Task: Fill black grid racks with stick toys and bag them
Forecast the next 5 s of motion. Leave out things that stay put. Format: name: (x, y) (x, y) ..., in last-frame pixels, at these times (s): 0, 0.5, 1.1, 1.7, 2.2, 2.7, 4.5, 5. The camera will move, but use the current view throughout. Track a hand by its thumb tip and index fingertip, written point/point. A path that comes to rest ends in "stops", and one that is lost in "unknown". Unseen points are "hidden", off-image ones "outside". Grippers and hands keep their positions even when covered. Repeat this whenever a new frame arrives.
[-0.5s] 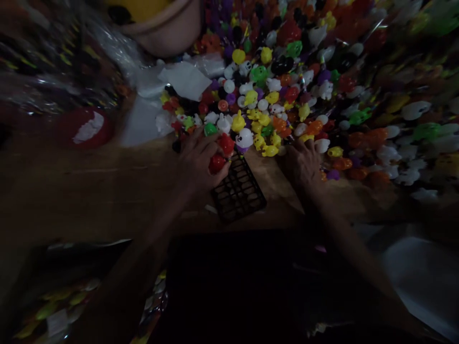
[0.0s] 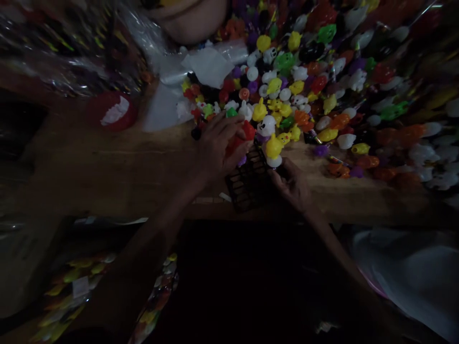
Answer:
yellow pointed-top stick toy: (273, 149) (277, 154) (257, 109) (260, 110) stops
orange pumpkin stick toy: hidden hidden hidden (354, 110) (349, 119) hidden (253, 149) (255, 149)
left hand: (249, 145)/(243, 141) (235, 134)/(238, 139) (237, 130)/(239, 137) (247, 143)/(250, 139) (246, 143)/(249, 139) (245, 139)/(245, 139) (263, 141)/(258, 128) (268, 142)/(276, 118)
right hand: (270, 171)/(267, 165) (261, 164)/(260, 163) (256, 142)/(255, 146) (244, 155)/(241, 163) (319, 135)/(319, 128) unknown

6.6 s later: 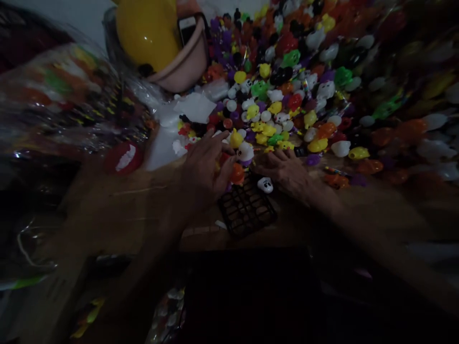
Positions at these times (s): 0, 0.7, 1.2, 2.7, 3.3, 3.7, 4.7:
white ghost stick toy: (265, 185) (270, 169) (253, 169) (244, 150) (240, 146) stops
left hand: (232, 157)/(235, 149) (231, 166)/(234, 166) (231, 166)/(233, 165) (243, 167)/(238, 155) (266, 198)/(270, 180) (240, 163)/(245, 161) (242, 165)/(244, 159)
right hand: (266, 173)/(252, 169) (273, 183)/(269, 177) (277, 186)/(267, 175) (253, 174)/(244, 175) (242, 183)/(236, 173) unknown

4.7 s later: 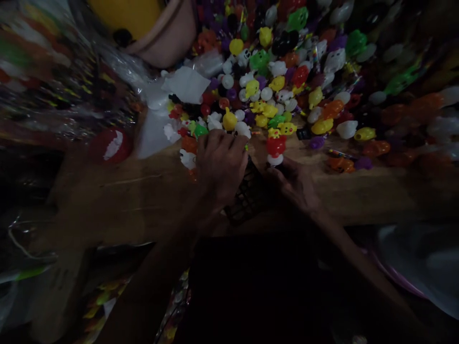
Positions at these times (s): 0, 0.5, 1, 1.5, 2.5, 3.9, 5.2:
red stick toy: (276, 146) (286, 151) (285, 148) (268, 138) hidden (252, 148) (252, 148)
left hand: (242, 150)/(245, 143) (247, 147)/(247, 142) (243, 147)/(245, 144) (240, 147)/(243, 143) (263, 143)/(264, 126) (256, 204)/(261, 196) (237, 194)/(231, 187)
right hand: (270, 168)/(266, 164) (265, 169)/(264, 166) (263, 165)/(270, 165) (246, 158)/(248, 158) (251, 169)/(244, 166) (291, 182)/(286, 175) (226, 187)/(231, 184)

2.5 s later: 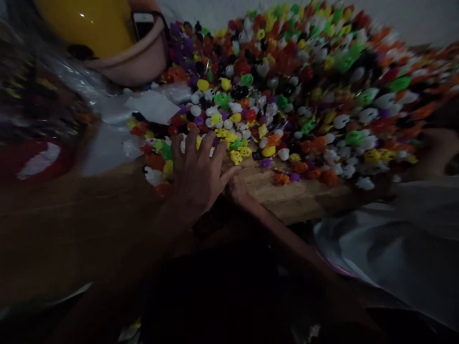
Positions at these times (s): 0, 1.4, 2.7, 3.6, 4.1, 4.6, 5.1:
black grid rack: (214, 214) (221, 197) (213, 205) (225, 207) (218, 212) stops
orange stick toy with white collar: hidden (231, 187) hidden (239, 172) stops
left hand: (227, 161)/(227, 147) (223, 213)/(227, 206) (206, 206)/(200, 201) (207, 213)/(212, 213) (195, 225)/(200, 223) (189, 227)/(201, 221) (190, 225)/(199, 222)
right hand: (218, 183)/(212, 180) (249, 191)/(246, 186) (195, 199)/(200, 196) (273, 154)/(267, 157) (253, 146)/(250, 149) (250, 132)/(246, 132) (246, 123)/(245, 117)

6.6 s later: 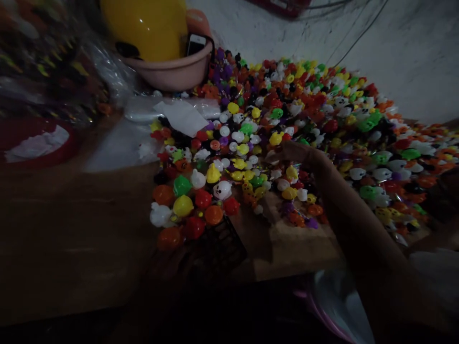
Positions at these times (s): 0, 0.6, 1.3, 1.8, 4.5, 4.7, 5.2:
black grid rack: (219, 247) (218, 249) (215, 247) (208, 248) hidden (208, 248) (208, 243)
orange stick toy with white collar: (250, 200) (250, 200) (250, 200) (250, 200) (227, 226) (224, 225) hidden
left hand: (192, 256)/(197, 248) (188, 251)/(196, 252) (191, 246)/(194, 250) (186, 250)/(187, 245) unknown
right hand: (265, 159)/(270, 157) (254, 170)/(254, 166) unknown

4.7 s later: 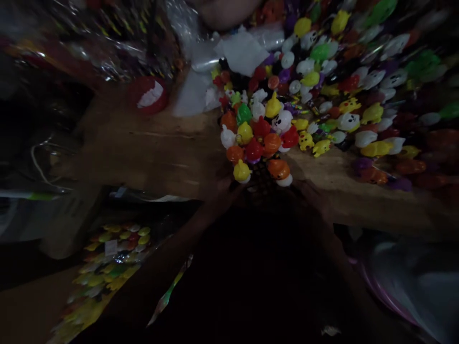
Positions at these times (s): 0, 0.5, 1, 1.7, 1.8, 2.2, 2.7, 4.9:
yellow round stick toy: (242, 171) (242, 171) (242, 171) (242, 171) (239, 175) (240, 176) (239, 174) (233, 176)
left hand: (247, 181)/(242, 177) (245, 182)/(244, 175) (247, 182)/(243, 174) (241, 170)/(241, 142) (253, 166)/(260, 149) (254, 162)/(259, 156) (253, 163)/(259, 155) (242, 164)/(250, 157)
right hand: (286, 189)/(281, 183) (266, 175)/(264, 170) (259, 167)/(262, 168) (253, 174)/(250, 174) (252, 175)/(250, 178) (313, 145)/(304, 145) (327, 133)/(322, 134) (263, 171)/(265, 168)

